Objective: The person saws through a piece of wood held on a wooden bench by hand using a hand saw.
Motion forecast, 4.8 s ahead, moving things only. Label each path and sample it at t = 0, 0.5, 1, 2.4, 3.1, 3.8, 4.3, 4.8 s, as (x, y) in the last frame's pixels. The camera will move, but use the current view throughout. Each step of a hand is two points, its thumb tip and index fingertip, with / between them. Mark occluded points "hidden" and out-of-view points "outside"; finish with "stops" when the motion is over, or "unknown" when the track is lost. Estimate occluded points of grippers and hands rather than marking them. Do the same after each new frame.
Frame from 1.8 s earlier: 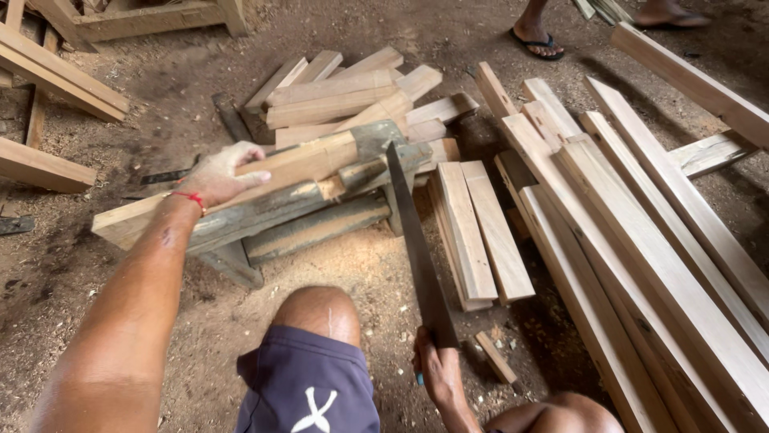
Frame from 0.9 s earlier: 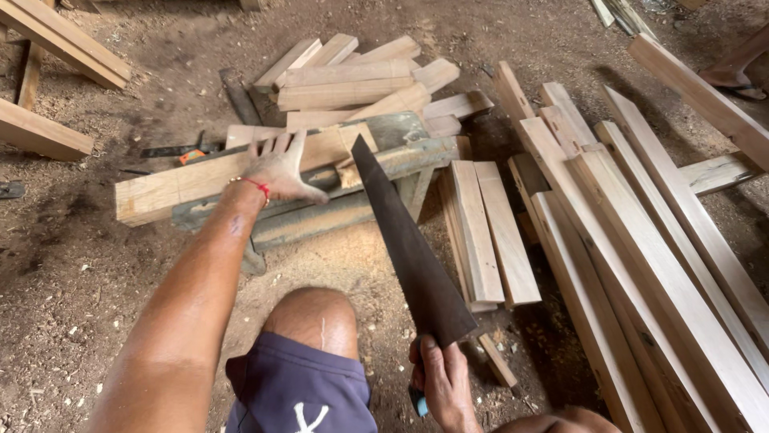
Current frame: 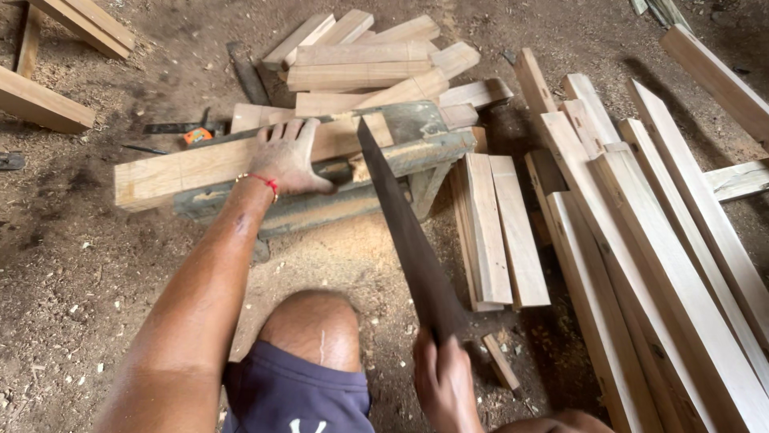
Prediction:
hand saw with blue handle: (415, 253) (389, 182) (424, 279) (670, 254) (645, 202) (620, 219) (655, 265) (649, 291)
short pale wooden plank: (252, 160) (254, 161) (253, 164) (470, 107) (527, 135) stops
short wooden plank with a grey side: (488, 229) (488, 229) (488, 229) (488, 229) (427, 156) (456, 232) (422, 132) (295, 149)
left hand: (334, 195)/(311, 119) (334, 194)/(310, 116) (332, 197)/(310, 117) (448, 100)/(478, 57) (472, 217)/(407, 183) (462, 281)/(430, 239) (361, 189)/(370, 116) (194, 185)/(232, 129)
right hand: (431, 336)/(419, 347) (404, 249)/(407, 239) (446, 362)/(431, 369) (607, 295)/(602, 289) (590, 245)/(579, 241) (571, 251)/(568, 257) (600, 295)/(592, 296) (584, 323)/(586, 327)

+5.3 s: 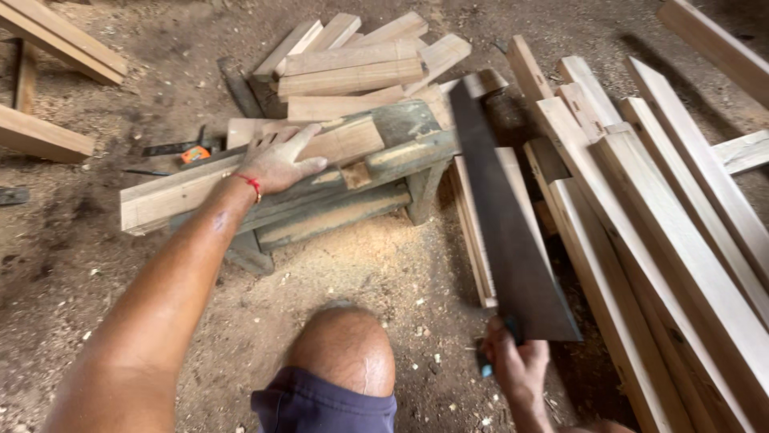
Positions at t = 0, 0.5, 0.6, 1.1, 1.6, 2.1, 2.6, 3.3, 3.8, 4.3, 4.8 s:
hand saw with blue handle: (511, 235) (427, 219) (433, 222) (397, 195) (384, 195) (364, 165) (358, 155) (356, 150) (395, 224) (354, 150) (361, 159)
left hand: (326, 164)/(318, 124) (338, 202)/(319, 123) (336, 207)/(321, 124) (343, 199)/(323, 128) (342, 204)/(319, 133) (340, 203)/(320, 128) (336, 201)/(320, 127) (336, 197)/(323, 126) (342, 200)/(302, 125) (333, 205)/(303, 132) (333, 203)/(301, 128)
right hand: (495, 322)/(497, 326) (432, 310)/(422, 308) (443, 305)/(423, 313) (423, 281)/(407, 291) (411, 274)/(396, 289) (391, 241)/(382, 260) (384, 231)/(374, 249) (376, 222)/(369, 239) (417, 310)/(413, 321) (373, 213)/(377, 207) (380, 228)/(387, 218)

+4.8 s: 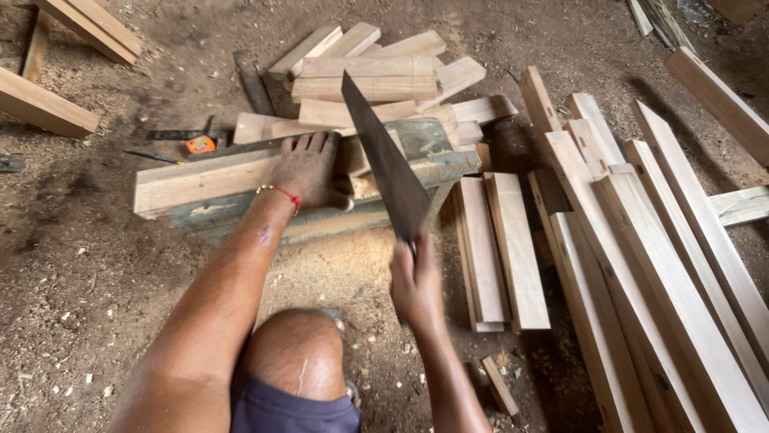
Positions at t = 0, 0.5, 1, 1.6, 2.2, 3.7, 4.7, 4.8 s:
hand saw with blue handle: (390, 174) (423, 255) (427, 260) (411, 215) (395, 172) (395, 172) (419, 242) (397, 177)
right hand: (401, 248)/(407, 236) (431, 350)/(436, 331) (441, 364)/(440, 346) (416, 306)/(415, 299) (402, 251)/(409, 242) (403, 260)/(410, 247) (426, 332)/(422, 329) (404, 258)/(413, 246)

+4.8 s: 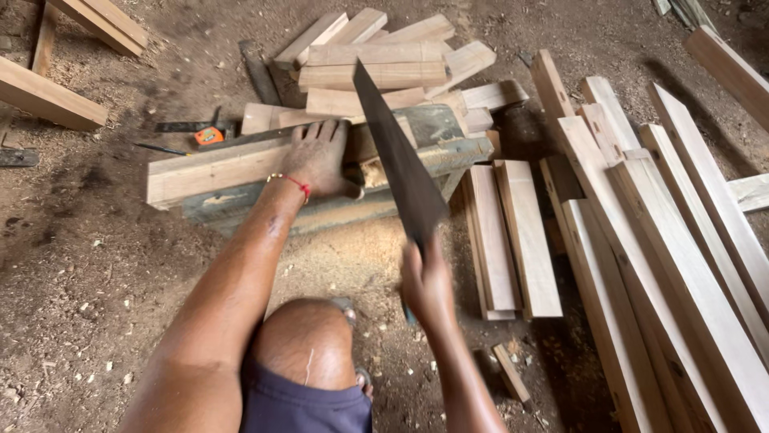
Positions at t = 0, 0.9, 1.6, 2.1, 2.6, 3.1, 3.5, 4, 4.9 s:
hand saw with blue handle: (405, 168) (415, 205) (442, 258) (398, 158) (441, 271) (440, 260) (398, 155) (426, 216) (412, 189)
right hand: (412, 250)/(421, 237) (424, 290)/(426, 285) (452, 359)/(440, 359) (407, 234)/(417, 222) (463, 366)/(455, 350) (452, 364)/(443, 364) (406, 226)/(419, 210) (435, 301)/(445, 294) (425, 272)/(427, 267)

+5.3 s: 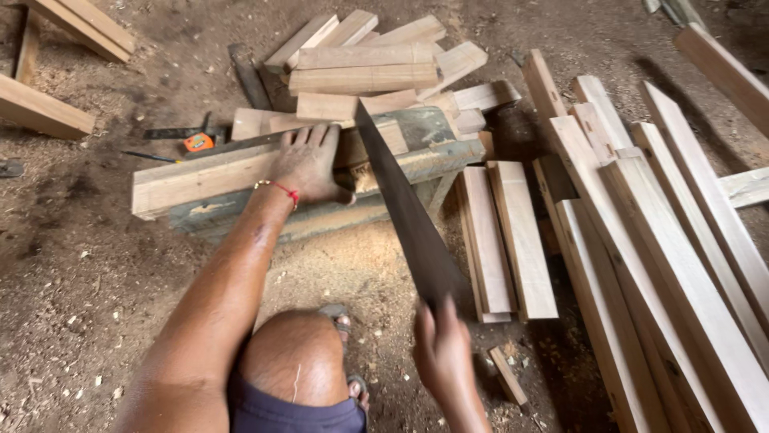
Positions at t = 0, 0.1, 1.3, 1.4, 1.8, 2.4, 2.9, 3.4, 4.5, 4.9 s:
hand saw with blue handle: (412, 226) (389, 157) (409, 207) (389, 159) (437, 287) (423, 256) (475, 290) (478, 283) (462, 280) (427, 272)
left hand: (356, 208)/(333, 124) (355, 206)/(334, 124) (357, 207)/(335, 124) (358, 207)/(335, 126) (359, 212)/(341, 127) (359, 204)/(338, 120) (350, 149)/(330, 111) (357, 170)/(352, 133) (354, 148)/(335, 140) (356, 206)/(339, 125)
right hand: (426, 306)/(424, 304) (403, 237)/(408, 231) (422, 291)/(429, 281) (402, 233)/(410, 225) (444, 382)/(440, 373) (431, 353)/(423, 348) (471, 380)/(467, 362) (473, 365)/(456, 353) (468, 374)/(462, 354) (435, 359)/(427, 350)

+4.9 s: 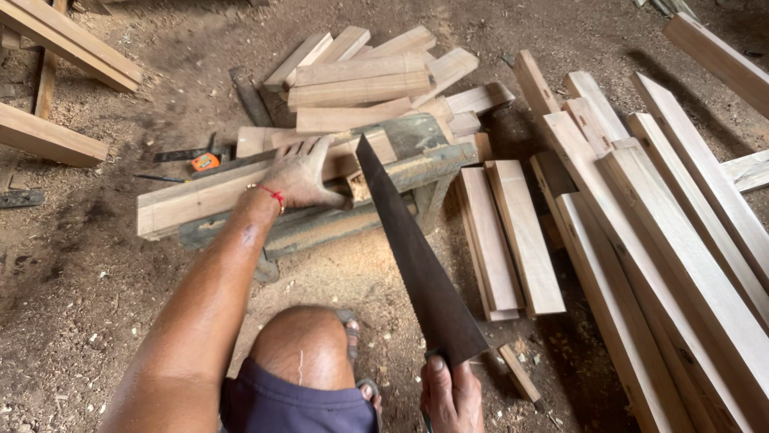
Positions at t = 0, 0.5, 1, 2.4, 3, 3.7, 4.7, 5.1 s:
hand saw with blue handle: (423, 271) (383, 186) (420, 277) (478, 284) (469, 273) (473, 273) (396, 213) (393, 211)
short wooden plank with a grey side: (264, 184) (266, 184) (265, 184) (263, 163) (263, 195) (265, 184) (257, 189) (256, 189)
left hand: (349, 212)/(327, 135) (352, 208)/(324, 137) (350, 206)/(328, 135) (346, 161)/(327, 119) (355, 188)/(348, 146) (359, 190)/(340, 132) (354, 215)/(337, 141) (353, 217)/(338, 138)
right hand: (436, 356)/(428, 349) (401, 260)/(401, 258) (437, 369)/(430, 375) (470, 369)/(460, 359) (465, 355)/(452, 351) (471, 355)/(457, 367) (421, 296)/(418, 304) (414, 294)/(412, 295)

